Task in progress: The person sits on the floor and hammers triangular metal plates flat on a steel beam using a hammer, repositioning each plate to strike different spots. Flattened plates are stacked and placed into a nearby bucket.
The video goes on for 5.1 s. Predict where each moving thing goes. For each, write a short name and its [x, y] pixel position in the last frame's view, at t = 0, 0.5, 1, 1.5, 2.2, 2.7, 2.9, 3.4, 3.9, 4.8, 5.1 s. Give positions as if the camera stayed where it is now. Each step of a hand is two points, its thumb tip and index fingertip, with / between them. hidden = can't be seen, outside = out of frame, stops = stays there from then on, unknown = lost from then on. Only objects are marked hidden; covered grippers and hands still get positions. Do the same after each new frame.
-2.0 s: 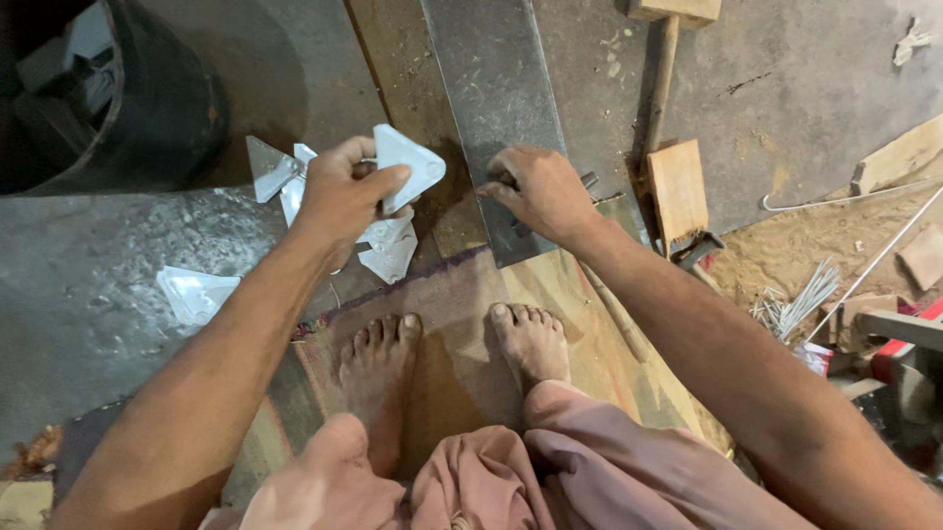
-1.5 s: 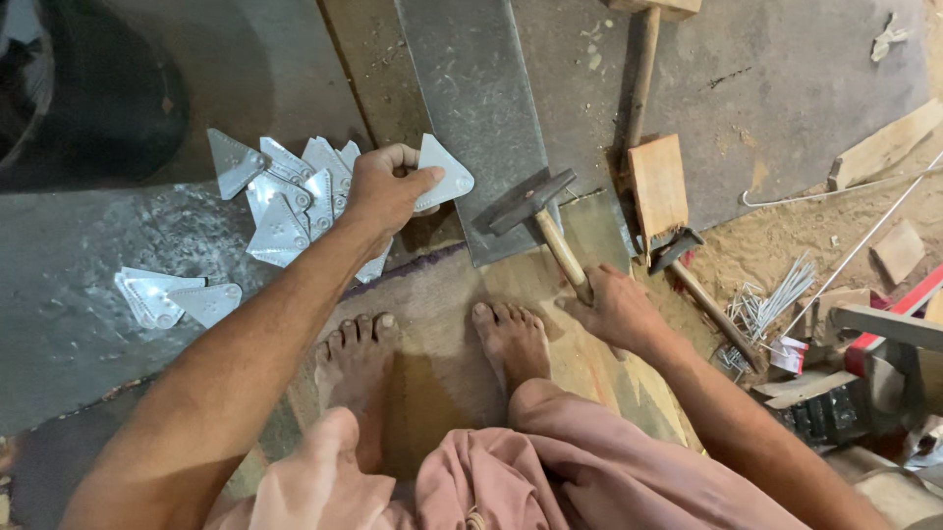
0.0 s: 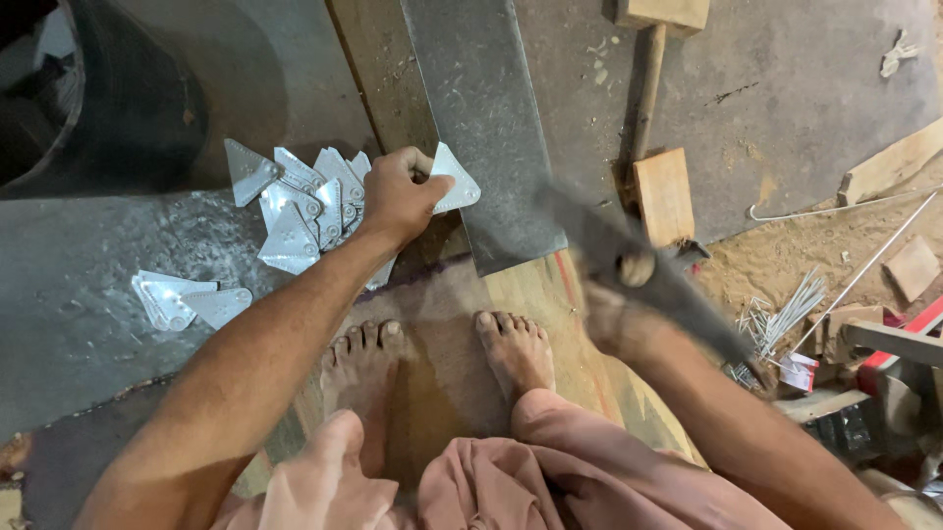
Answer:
metal hammer with wooden handle: [626, 280] [559, 278] [559, 278] [559, 278] [559, 256] [547, 235] [535, 231] [539, 235] [530, 231] [756, 178] [657, 205]
triangular metal plate: [220, 306] [220, 306] [202, 305] [256, 268] [448, 191] [446, 191] [448, 189] [449, 188] [448, 189] [247, 185] hidden
left hand: [449, 180]/[438, 180] [197, 263]/[143, 254] [211, 329]/[185, 283] [247, 268]/[248, 248] [442, 182]/[439, 177] [441, 183]/[432, 177] [442, 181]/[435, 176] [443, 181]/[434, 174] [444, 183]/[436, 175] [266, 203]/[243, 181] [191, 292]/[122, 270]
right hand: [567, 260]/[578, 235] [606, 258]/[598, 245] [565, 222]/[568, 225] [469, 201]/[481, 190] [565, 294]/[598, 288] [561, 274]/[578, 263] [555, 272]/[574, 259] [553, 272]/[567, 251] [555, 271]/[570, 260] [797, 156]/[775, 182] [574, 198]/[579, 213]

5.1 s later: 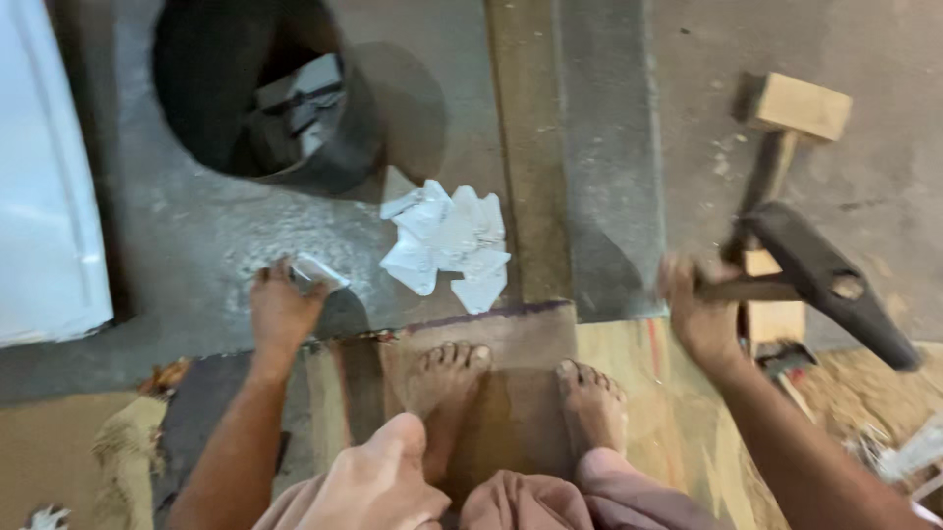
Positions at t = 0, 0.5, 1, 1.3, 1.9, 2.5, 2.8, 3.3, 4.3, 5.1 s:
metal hammer with wooden handle: [774, 284] [648, 304] [648, 304] [648, 304] [648, 304] [656, 289] [657, 275] [650, 265] [663, 297] [670, 331]
triangular metal plate: [317, 272] [305, 265] [274, 287] [261, 306] [407, 234] [559, 213] [560, 213] [563, 210] [430, 233] hidden
left hand: [330, 280]/[290, 251] [325, 278]/[274, 240] [284, 275]/[261, 260] [254, 281]/[255, 272] [391, 241]/[395, 230] [558, 213]/[549, 217] [560, 212]/[553, 216] [560, 211]/[551, 213] [458, 214]/[452, 216] unknown
right hand: [683, 269]/[684, 284] [712, 314]/[707, 325] [622, 374]/[609, 372] [610, 361]/[620, 367] [589, 229]/[594, 219] [649, 341]/[683, 330] [671, 331]/[686, 333] [663, 317]/[682, 308] [657, 341]/[662, 351] outside

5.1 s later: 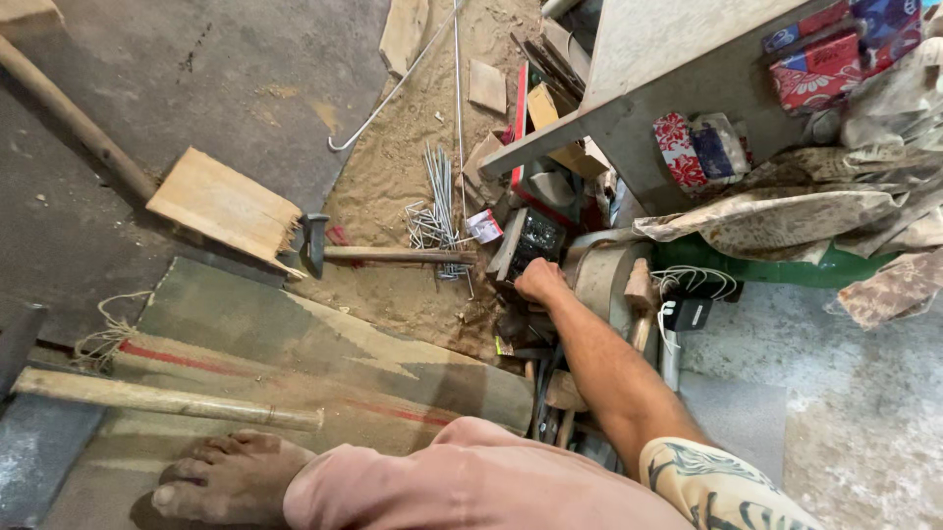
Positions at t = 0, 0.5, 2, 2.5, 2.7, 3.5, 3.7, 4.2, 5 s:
metal hammer with wooden handle: [125, 396] [125, 396] [125, 396] [125, 396] [125, 396] [125, 396] [125, 396] [138, 359] [15, 425]
right hand: [518, 274]/[532, 270] [513, 277]/[524, 294] [508, 264]/[533, 275] [415, 312]/[415, 320] [497, 231]/[492, 235] outside outside [199, 381]/[231, 350] [94, 428]/[126, 388]

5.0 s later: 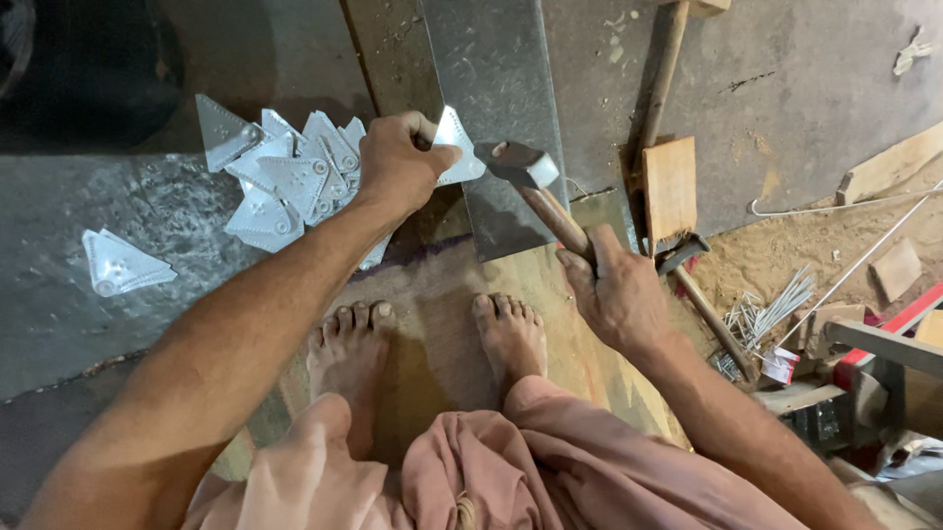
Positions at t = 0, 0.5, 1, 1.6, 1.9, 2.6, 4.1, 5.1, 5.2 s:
metal hammer with wooden handle: [557, 216] [535, 206] [539, 215] [562, 263] [562, 263] [562, 263] [533, 214] [566, 212] [593, 214]
triangular metal plate: [455, 150] [453, 149] [452, 151] [344, 184] [344, 184] hidden hidden hidden hidden
triangular metal plate: hidden hidden hidden [126, 255] [118, 267] [382, 144] [448, 155] [455, 159] [455, 160]
left hand: [454, 152]/[442, 153] [453, 153]/[439, 149] [452, 156]/[437, 150] [150, 271]/[75, 260] [99, 266]/[90, 267] [369, 152]/[371, 148] [446, 159]/[437, 160] stops
right hand: [560, 251]/[581, 245] [555, 251]/[580, 253] [560, 250]/[578, 249] [628, 228]/[621, 214] [597, 208]/[593, 216] [478, 173]/[481, 158] [560, 259]/[584, 252] [588, 250]/[591, 272] [596, 248]/[602, 241]

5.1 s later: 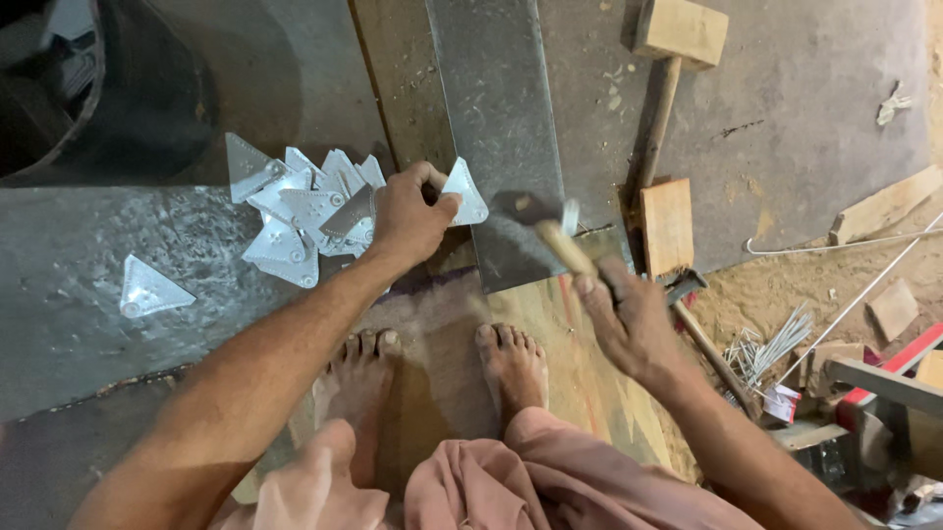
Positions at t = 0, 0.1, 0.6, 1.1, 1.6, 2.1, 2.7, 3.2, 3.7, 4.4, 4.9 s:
metal hammer with wooden handle: [567, 250] [592, 253] [565, 275] [565, 304] [565, 304] [565, 304] [565, 304] [565, 304] [565, 304] [565, 304] [598, 274]
triangular metal plate: [464, 196] [464, 197] [334, 203] hidden hidden hidden hidden hidden hidden hidden hidden
triangular metal plate: [149, 290] [149, 290] [149, 290] [148, 289] [269, 259] [373, 267] [321, 264] [374, 269] [466, 259] [449, 201] [465, 202]
left hand: [457, 196]/[445, 192] [456, 196]/[445, 192] [309, 214]/[290, 191] [184, 303]/[130, 290] [266, 265]/[269, 239] [373, 276]/[388, 208] [316, 203]/[356, 197] [375, 210]/[395, 194] [438, 240]/[456, 235] [438, 207]/[444, 209] [457, 209]/[453, 214]
right hand: [589, 284]/[592, 306] [596, 283]/[602, 276] [577, 300]/[584, 318] [647, 228]/[638, 222] [547, 220]/[541, 228] [506, 269]/[496, 264] [486, 217]/[497, 205] [445, 272]/[448, 260] [477, 286]/[480, 276] [564, 280]/[584, 269] [601, 308]/[619, 320]

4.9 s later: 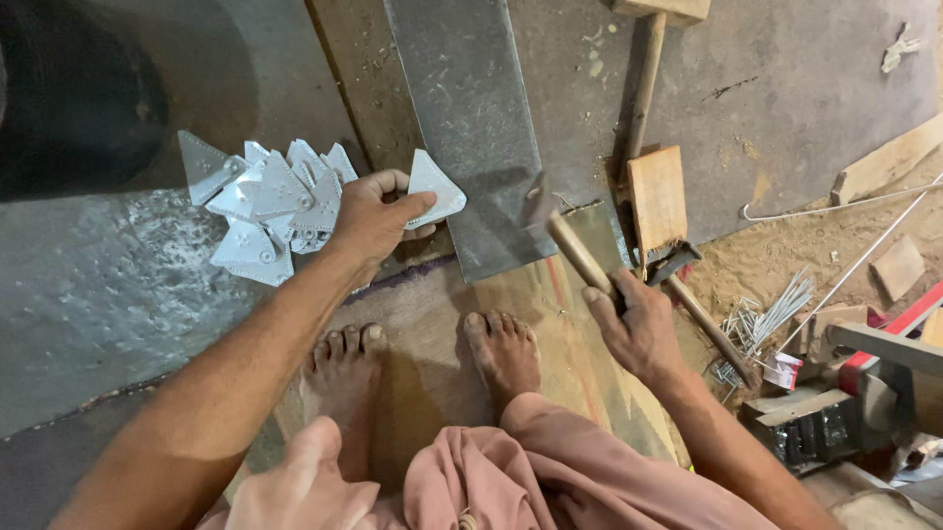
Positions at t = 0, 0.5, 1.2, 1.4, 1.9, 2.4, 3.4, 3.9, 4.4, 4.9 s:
metal hammer with wooden handle: [581, 258] [528, 242] [555, 231] [600, 315] [592, 302] stops
triangular metal plate: [432, 191] [434, 186] [438, 187] [435, 187] hidden hidden [194, 319] [212, 323] [206, 304] [214, 301]
pile of triangular metal plates: [276, 203] [276, 203] [276, 203] [276, 203] [276, 203] [276, 203] [272, 215] [265, 220] [253, 213] [299, 207]
right hand: [588, 290]/[608, 301] [555, 291]/[580, 284] [580, 277]/[591, 273] [544, 281]/[563, 265] [630, 339]/[639, 345] [806, 325]/[829, 320] [279, 191]/[309, 161] [281, 202]/[312, 165] [278, 204]/[301, 203] [374, 231]/[385, 197]

